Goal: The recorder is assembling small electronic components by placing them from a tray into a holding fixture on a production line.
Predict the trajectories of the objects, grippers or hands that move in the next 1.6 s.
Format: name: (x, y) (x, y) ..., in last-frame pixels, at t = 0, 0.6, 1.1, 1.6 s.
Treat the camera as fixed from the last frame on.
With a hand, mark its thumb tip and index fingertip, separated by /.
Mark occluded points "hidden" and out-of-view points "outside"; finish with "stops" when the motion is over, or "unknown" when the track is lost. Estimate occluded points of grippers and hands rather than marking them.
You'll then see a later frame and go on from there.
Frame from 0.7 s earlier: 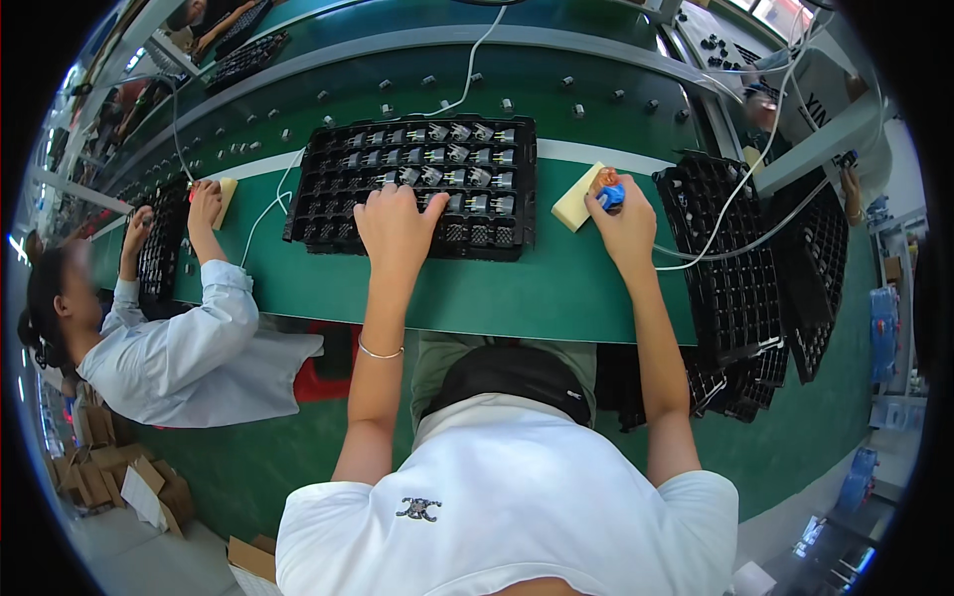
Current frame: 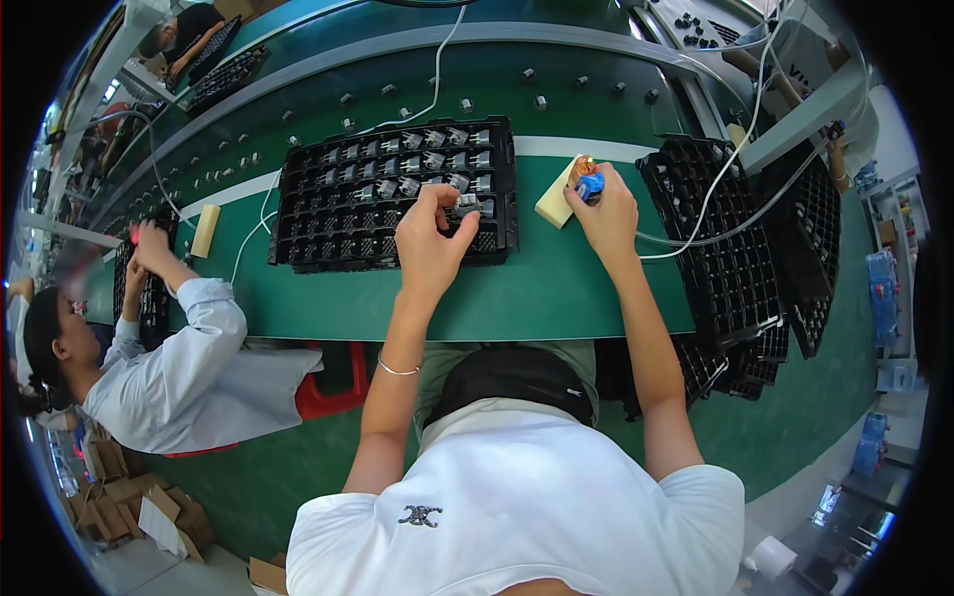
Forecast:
blue and orange wired holding fixture: (587, 180) (594, 95) (582, 118) (563, 213)
small gray component with metal pins: (465, 204) (466, 205) (478, 194) (529, 221)
left hand: (471, 213)/(453, 196) (471, 216)/(466, 197) (476, 207)/(462, 196) (525, 235)/(516, 216)
right hand: (570, 189)/(594, 176) (578, 103)/(594, 95) (568, 118)/(574, 106) (556, 208)/(545, 190)

